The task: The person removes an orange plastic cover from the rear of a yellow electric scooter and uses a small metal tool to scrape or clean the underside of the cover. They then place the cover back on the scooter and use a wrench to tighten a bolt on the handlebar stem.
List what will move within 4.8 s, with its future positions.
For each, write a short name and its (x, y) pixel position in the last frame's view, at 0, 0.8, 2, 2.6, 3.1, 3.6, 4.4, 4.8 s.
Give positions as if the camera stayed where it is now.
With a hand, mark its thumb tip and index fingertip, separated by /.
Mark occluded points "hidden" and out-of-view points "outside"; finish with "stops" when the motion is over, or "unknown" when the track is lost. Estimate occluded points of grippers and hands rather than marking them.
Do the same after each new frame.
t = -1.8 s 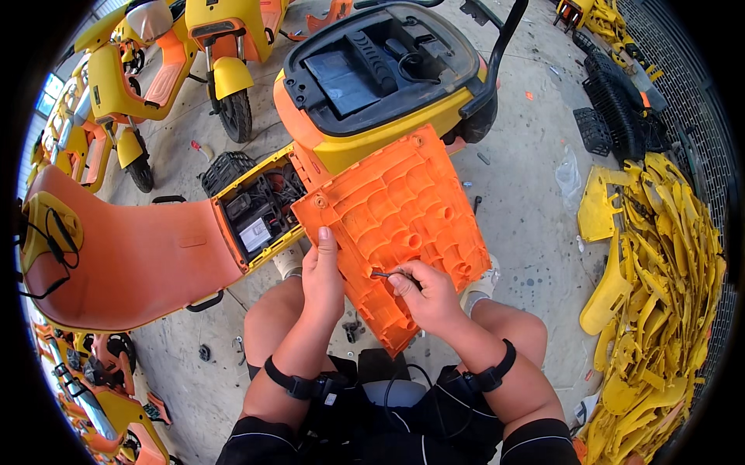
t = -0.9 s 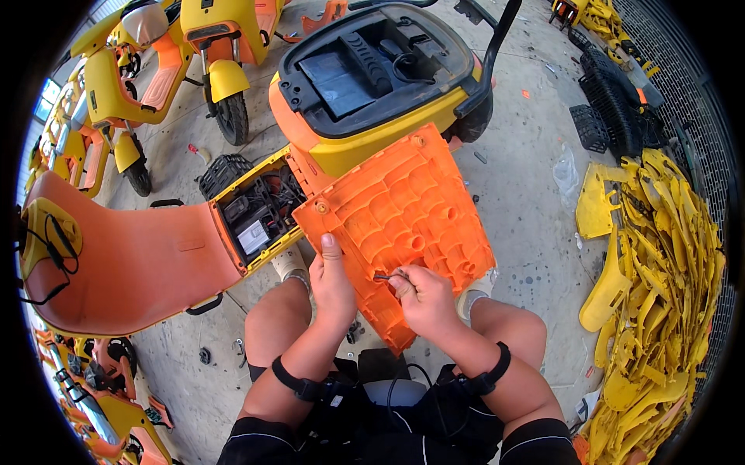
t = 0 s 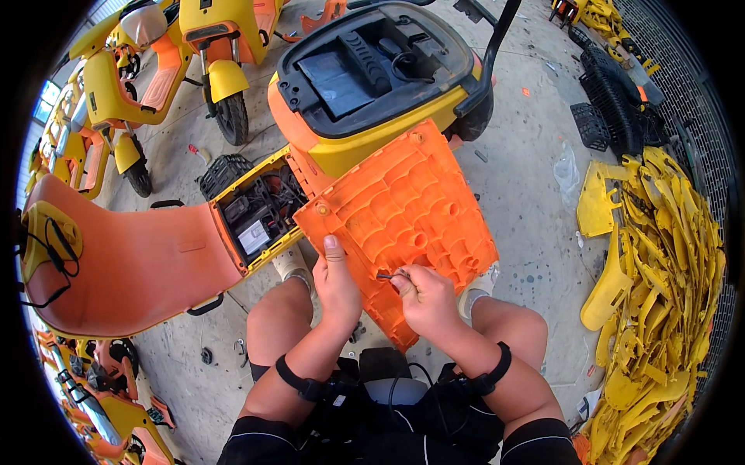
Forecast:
orange ribbed plastic cover: (400, 224) (397, 230) (397, 230) (402, 236) (404, 233) (403, 234) (406, 240) (407, 241)
left hand: (327, 238)/(346, 229) (334, 244)/(346, 233) (343, 245)/(358, 245) (329, 237)/(346, 232) (324, 229)/(339, 224) (324, 230)/(340, 223) (329, 231)/(350, 228) (334, 232)/(352, 227)

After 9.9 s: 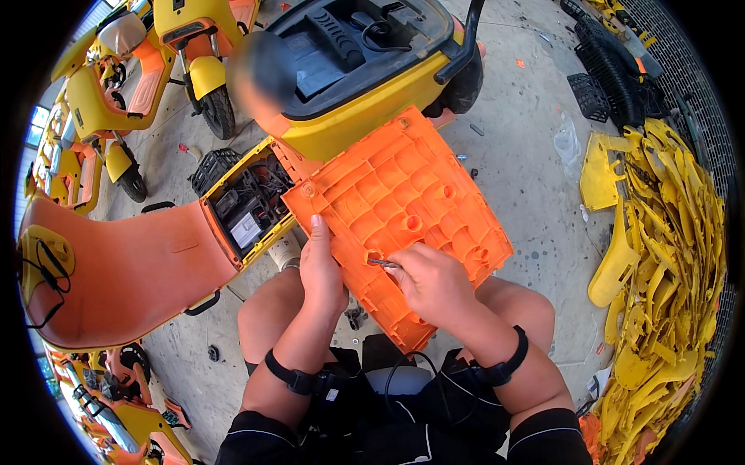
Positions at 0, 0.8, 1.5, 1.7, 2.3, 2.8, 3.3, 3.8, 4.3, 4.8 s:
small metal tool: (387, 263) (383, 264) (384, 266) (384, 266) (387, 270) (388, 269) (405, 259) (412, 248) (418, 245) (422, 262)
left hand: (315, 217)/(335, 209) (317, 228)/(338, 226) (320, 235)/(341, 235) (323, 236)/(343, 234) (332, 239)/(351, 241) (334, 237)/(351, 236) (329, 225)/(355, 224) (314, 217)/(337, 208) stops
right hand: (393, 270)/(395, 263) (393, 271)/(394, 269) (396, 275)/(394, 272) (392, 275)/(397, 275) (392, 278)/(399, 277) (392, 276)/(399, 275) (408, 265)/(411, 260) (407, 255)/(411, 244) (413, 252)/(419, 244) (416, 267)/(426, 262)

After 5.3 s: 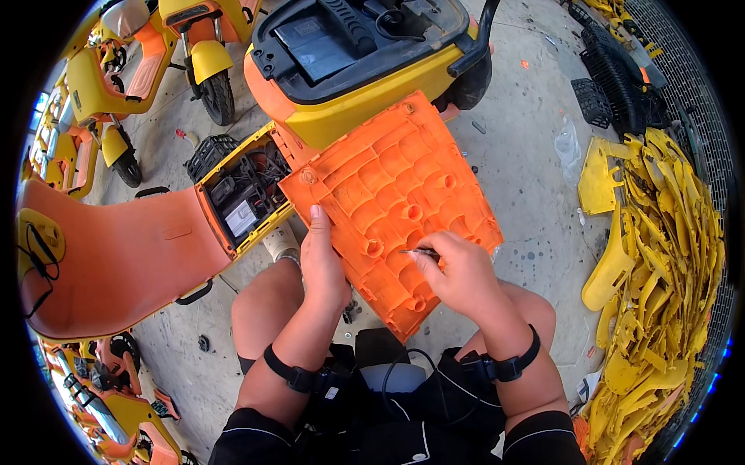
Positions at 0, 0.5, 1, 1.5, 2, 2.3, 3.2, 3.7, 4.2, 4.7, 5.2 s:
orange ribbed plastic cover: (395, 206) (400, 206) (406, 205) (403, 202) (396, 195) (401, 190) (401, 198) (396, 189) (414, 195) (414, 198) (409, 205)
small metal tool: (423, 251) (417, 255) (408, 256) (411, 247) (411, 245) (402, 251) (382, 263) (401, 254) (388, 269) (383, 272) (389, 270)
left hand: (314, 206)/(336, 196) (315, 206)/(340, 194) (317, 204)/(345, 192) (314, 204)/(340, 191) (310, 206)/(334, 191) (328, 237)/(343, 216) (327, 243)/(342, 223) (339, 245)/(353, 230) (367, 247)/(362, 238) (359, 244)/(357, 235) (354, 242)/(354, 240)
right hand: (416, 255)/(425, 252) (415, 261)/(421, 254) (405, 262)/(412, 252) (410, 252)/(414, 243) (408, 252)/(416, 245) (399, 256)/(406, 248) (391, 282)/(389, 262) (402, 266)/(402, 250) (398, 280)/(393, 260) (399, 289)/(392, 267) (394, 290)/(387, 268)

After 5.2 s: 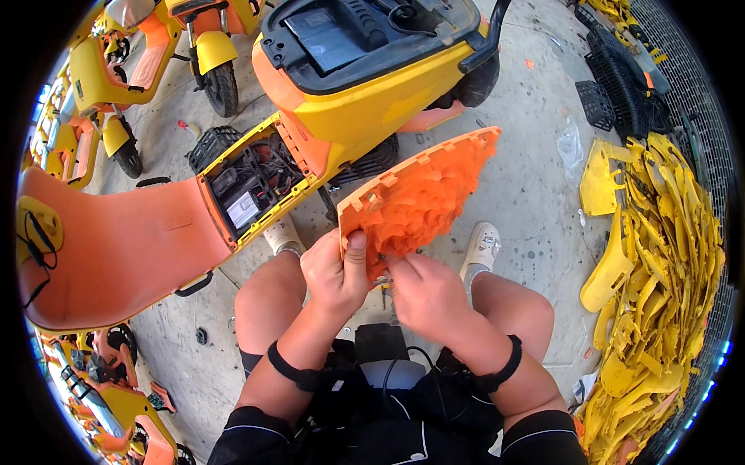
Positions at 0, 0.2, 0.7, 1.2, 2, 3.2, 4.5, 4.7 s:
left hand: (360, 234)/(360, 233) (348, 233)/(352, 233) (334, 239)/(347, 235) (335, 232)/(344, 231) (367, 229)/(363, 235) (369, 219)/(369, 228) stops
right hand: (398, 284)/(392, 261) (406, 278)/(401, 258) (403, 281)/(392, 261) (400, 287)/(391, 263) (404, 275)/(396, 257) (404, 269)/(399, 251) (400, 277)/(395, 256) (396, 279)/(392, 255)

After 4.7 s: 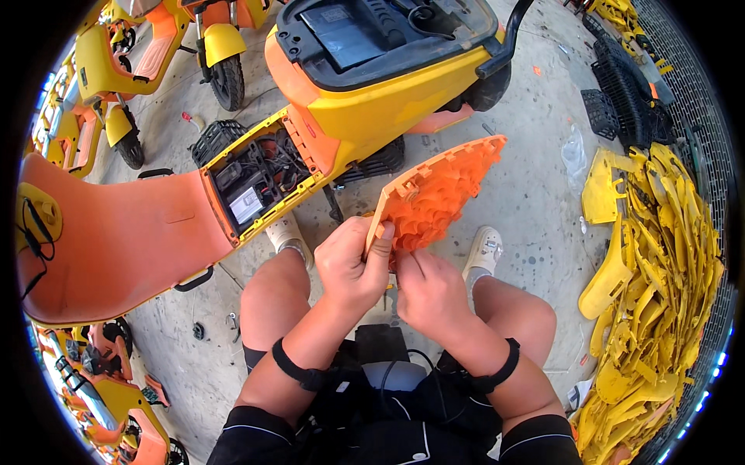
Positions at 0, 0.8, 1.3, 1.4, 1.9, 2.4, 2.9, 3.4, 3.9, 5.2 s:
orange ribbed plastic cover: (433, 195) (406, 198) (415, 196) (417, 193) (426, 181) (413, 189) (415, 178) (404, 214) (405, 216) (425, 188)
small metal tool: hidden (390, 248) (408, 248) (404, 249) (395, 264) (385, 268) (422, 229) (411, 219) (430, 224) hidden
left hand: (386, 223)/(382, 230) (356, 200)/(367, 211) (341, 206)/(359, 197) (350, 211)/(364, 201) (386, 220)/(384, 217) (367, 211)/(374, 223) (378, 206)/(376, 210) (378, 204)/(372, 221) (383, 220)/(378, 223) (381, 207)/(383, 203)
right hand: (404, 281)/(401, 257) (404, 262)/(405, 244) (412, 260)/(417, 246) (410, 262)/(413, 247) (405, 273)/(405, 239) (400, 279)/(400, 243) (425, 240)/(424, 223) (416, 224)/(416, 217) (430, 228)/(432, 228) (502, 167)/(492, 167)

